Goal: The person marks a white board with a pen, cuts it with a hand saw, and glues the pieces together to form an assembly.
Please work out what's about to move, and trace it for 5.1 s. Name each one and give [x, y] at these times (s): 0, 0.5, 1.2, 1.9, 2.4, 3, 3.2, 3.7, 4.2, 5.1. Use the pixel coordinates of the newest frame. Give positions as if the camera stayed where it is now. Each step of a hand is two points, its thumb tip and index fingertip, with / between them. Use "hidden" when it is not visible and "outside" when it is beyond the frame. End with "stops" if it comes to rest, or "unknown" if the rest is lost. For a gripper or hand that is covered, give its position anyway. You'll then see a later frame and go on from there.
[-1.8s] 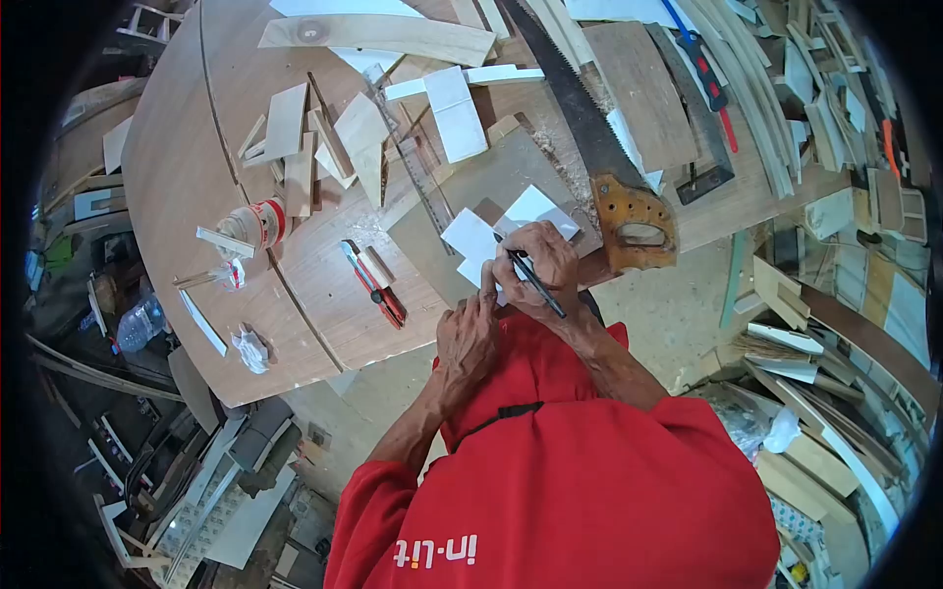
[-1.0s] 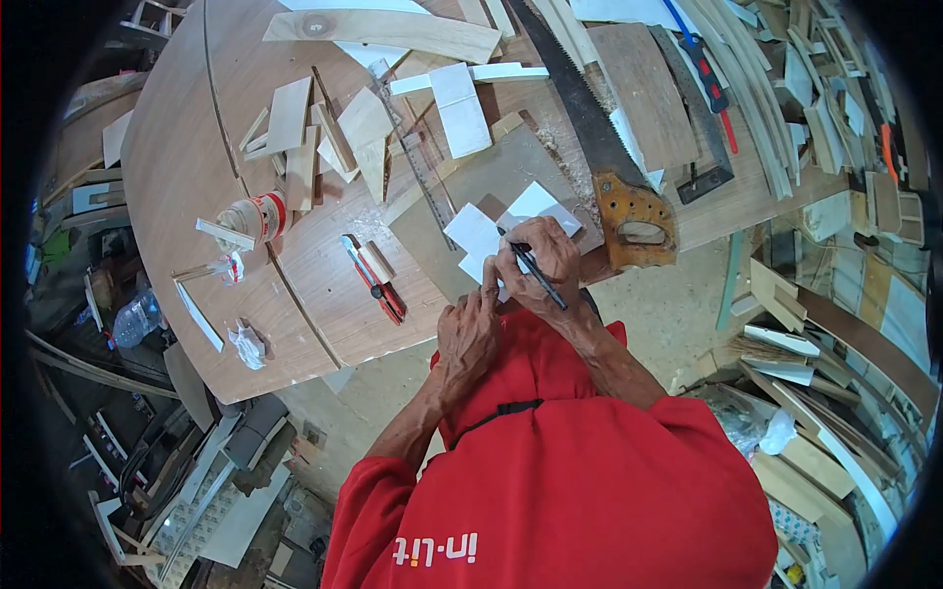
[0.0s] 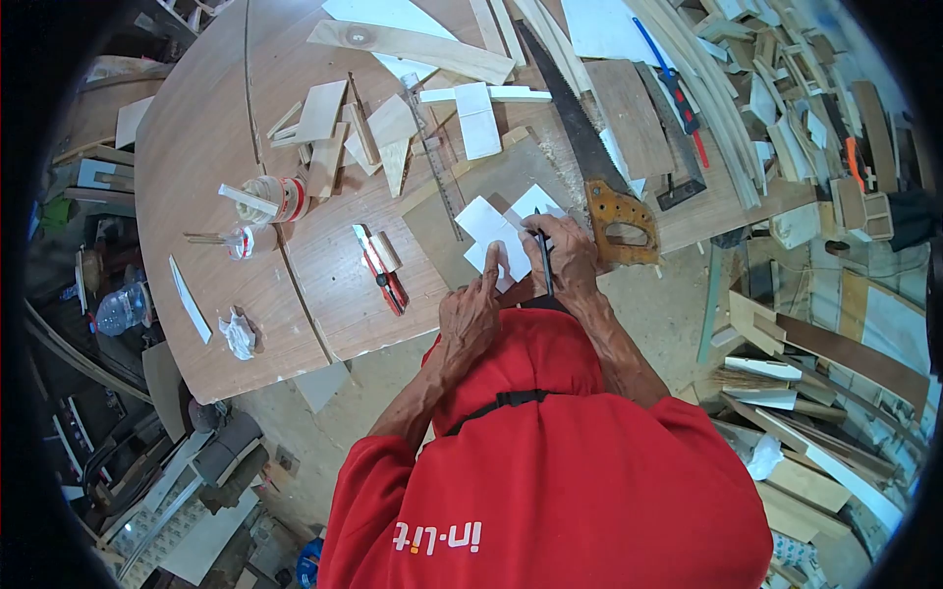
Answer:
black pen: [544, 255] [562, 244] [586, 208] [581, 243] [586, 285] [577, 299] [576, 311] [590, 324] [597, 278] [533, 231]
small white rectangular board: [494, 236] [490, 254] [547, 207] [537, 216] stops
white panel assembly with wooden blocks: [520, 225] [520, 225] [520, 225] [518, 241] [523, 238] [519, 242] [522, 242] [514, 239] [501, 235] [487, 248]
left hand: [485, 302]/[487, 244] [497, 301]/[463, 254] [510, 296]/[458, 244] [491, 286]/[441, 234] [510, 297]/[467, 243] [487, 295]/[451, 255] [493, 292]/[453, 255] [491, 273]/[491, 265] [450, 262]/[464, 251] [429, 261]/[447, 255]
right hand: [524, 237]/[529, 225] [533, 229]/[535, 220] [573, 190]/[577, 180] [559, 211]/[552, 204] [572, 258]/[568, 259] [557, 277]/[548, 274] [555, 288]/[543, 280] [566, 292]/[552, 282] [572, 232]/[563, 220] [488, 220]/[480, 229]

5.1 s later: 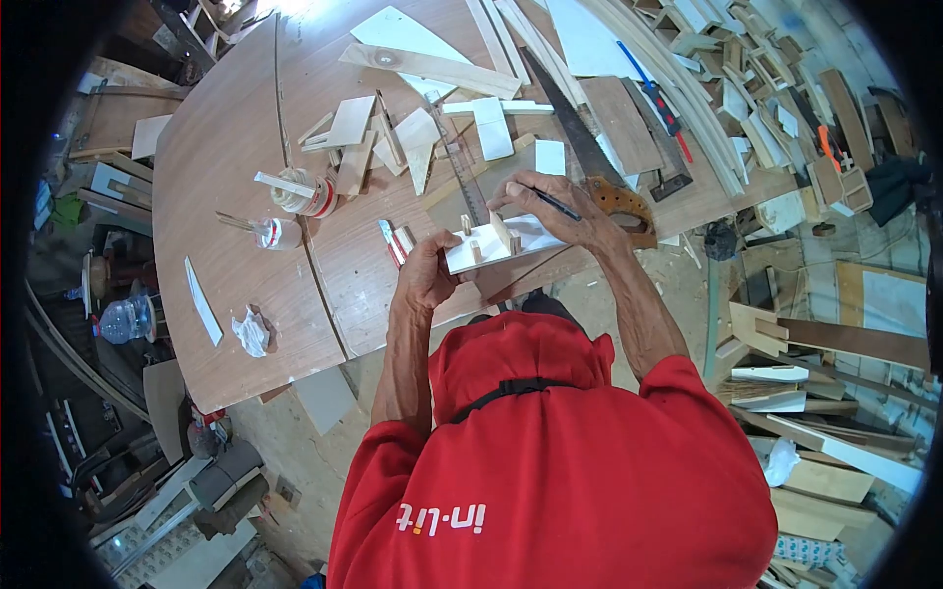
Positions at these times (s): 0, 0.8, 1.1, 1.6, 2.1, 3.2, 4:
black pen: [548, 199] [560, 233] [566, 232] [552, 248] [562, 257] [569, 260] [555, 268]
white panel assembly with wooden blocks: [502, 240] [490, 244] [476, 246] [457, 249] [464, 228] [477, 218] [493, 218]
left hand: [455, 235]/[471, 233] [443, 241]/[460, 239] [428, 249]/[447, 245] [410, 264]/[427, 247] [403, 250]/[429, 237] [460, 248]/[470, 246] [481, 240]/[489, 239]
right hand: [512, 187]/[502, 203] [519, 231]/[505, 219] [523, 215]/[515, 205] [508, 235]/[506, 212] [526, 235]/[533, 217] [536, 240]/[545, 224] [525, 255]/[533, 233]

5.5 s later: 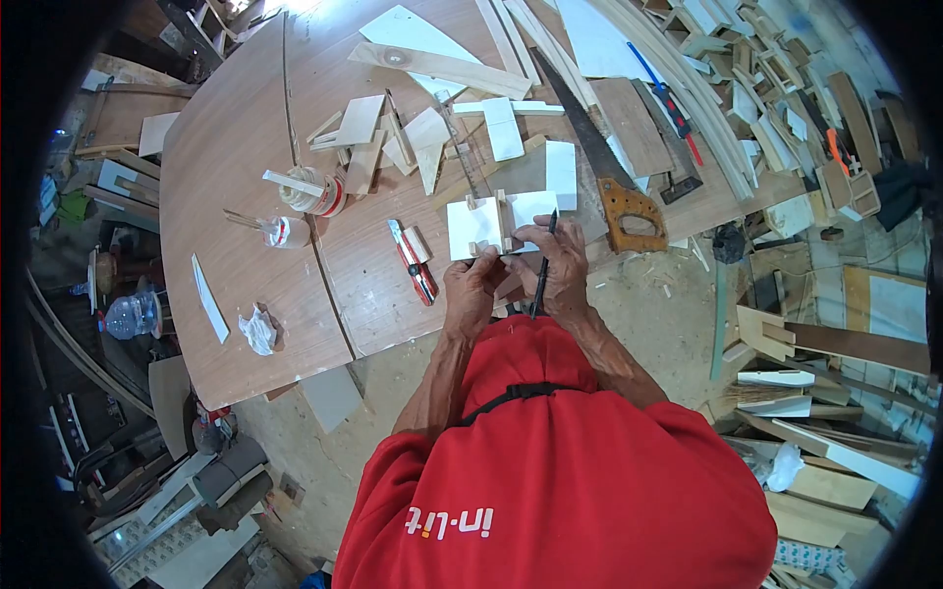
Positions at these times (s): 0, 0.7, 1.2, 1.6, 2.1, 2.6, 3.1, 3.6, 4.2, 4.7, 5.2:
black pen: [544, 265] [517, 269] [530, 262] [465, 252] [425, 239] [437, 235] [444, 243] stops
small white rectangular board: [561, 175] [561, 175] [561, 175] [561, 175] [561, 175] [561, 175] [561, 175] [561, 175] [561, 175] [562, 171] [538, 201]
white panel assembly with wooden blocks: [502, 225] [369, 276] stops
clear plastic ruler: [466, 158] [466, 158] [466, 158] [466, 158] [466, 158] [466, 158] [466, 158] [464, 138] [521, 143] [616, 175] [562, 233]
slim black craft knife: [669, 181] [669, 181] [669, 181] [669, 181] [669, 181] [672, 179] [672, 160] [677, 189] [619, 198] [655, 223] [615, 267]
left hand: [488, 248]/[495, 245] [354, 296]/[363, 295] [358, 299]/[368, 305] [412, 274]/[418, 275] [436, 259]/[436, 266] [448, 257]/[436, 260] [534, 205]/[516, 191] [486, 175]/[438, 157] [545, 198]/[543, 191] [570, 193]/[544, 165] [526, 237]/[510, 202]
right hand: [515, 259]/[525, 234] [502, 257]/[497, 244] [501, 255]/[512, 244] [461, 249]/[455, 240] [465, 227]/[453, 196] [671, 179]/[680, 180] [672, 182]/[678, 185] [673, 218]/[668, 222] [605, 222]/[604, 234] [639, 236]/[634, 244] [608, 282]/[612, 287]

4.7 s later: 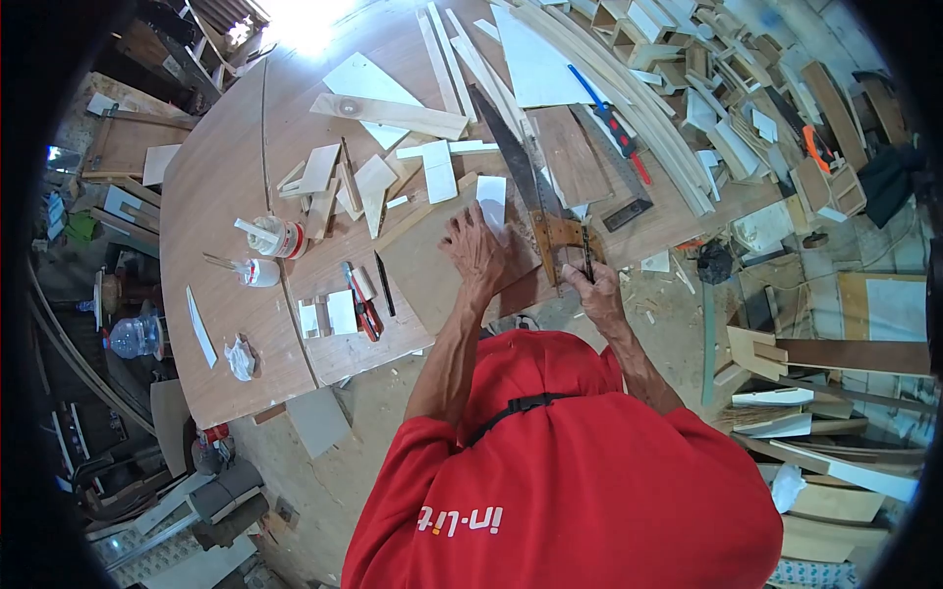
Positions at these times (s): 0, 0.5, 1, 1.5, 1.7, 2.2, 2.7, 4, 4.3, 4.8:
small white rectangular board: [492, 208] [470, 239] stops
clear plastic ruler: [539, 206] [490, 270] stops
slim black craft knife: [586, 252] [547, 300] [546, 300] [549, 298] stops
left hand: [502, 228]/[474, 204] [460, 275]/[443, 242] [459, 272]/[463, 244] stops
right hand: [568, 267]/[566, 276] [539, 316]/[547, 321] [537, 320]/[541, 323] [541, 319]/[543, 317] stops

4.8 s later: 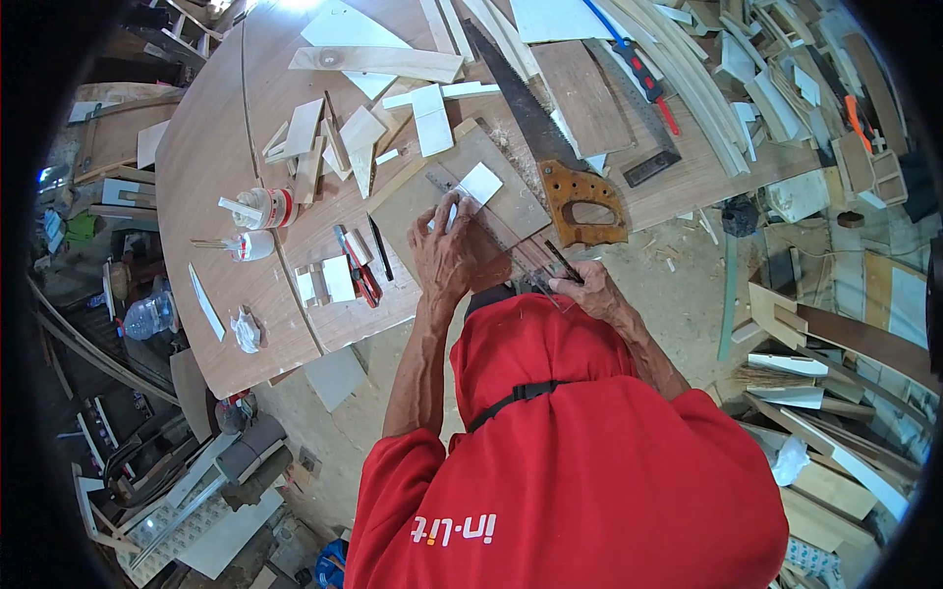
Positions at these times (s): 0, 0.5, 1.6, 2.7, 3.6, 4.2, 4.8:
slim black craft knife: [564, 262] [566, 262] [511, 210] [511, 209] [512, 193] [480, 195] [473, 191]
right hand: [554, 283]/[558, 282] [556, 282]/[560, 280] [512, 233]/[528, 231] [514, 232]/[530, 233] [526, 208]/[526, 191] [501, 209]/[495, 194] [494, 203]/[489, 197]

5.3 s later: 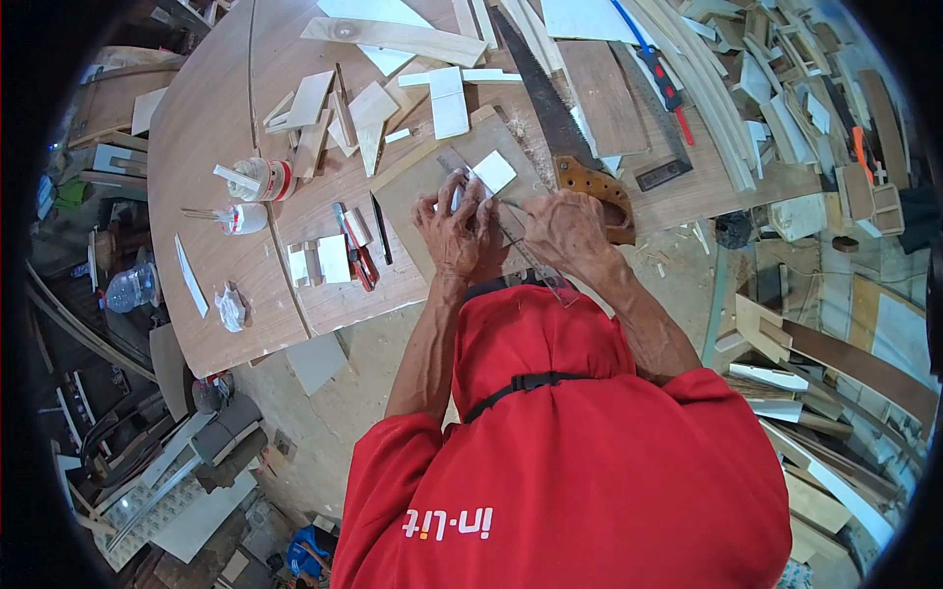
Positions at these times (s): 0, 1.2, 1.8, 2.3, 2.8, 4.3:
clear plastic ruler: [507, 224] [506, 224] [507, 222] [487, 199] [490, 204] [343, 222]
slim black craft knife: [514, 206] [492, 183] [533, 182] [364, 209] [350, 233] hidden
left hand: [486, 206]/[477, 184] [488, 206]/[479, 183] [486, 205]/[478, 182] [485, 204]/[472, 179] [491, 209]/[474, 180] [480, 222]/[456, 184]
right hand: [531, 218]/[536, 217] [511, 200]/[514, 195] [551, 201]/[550, 197] [382, 223]/[396, 217] [393, 227]/[409, 219] [424, 249]/[423, 237]

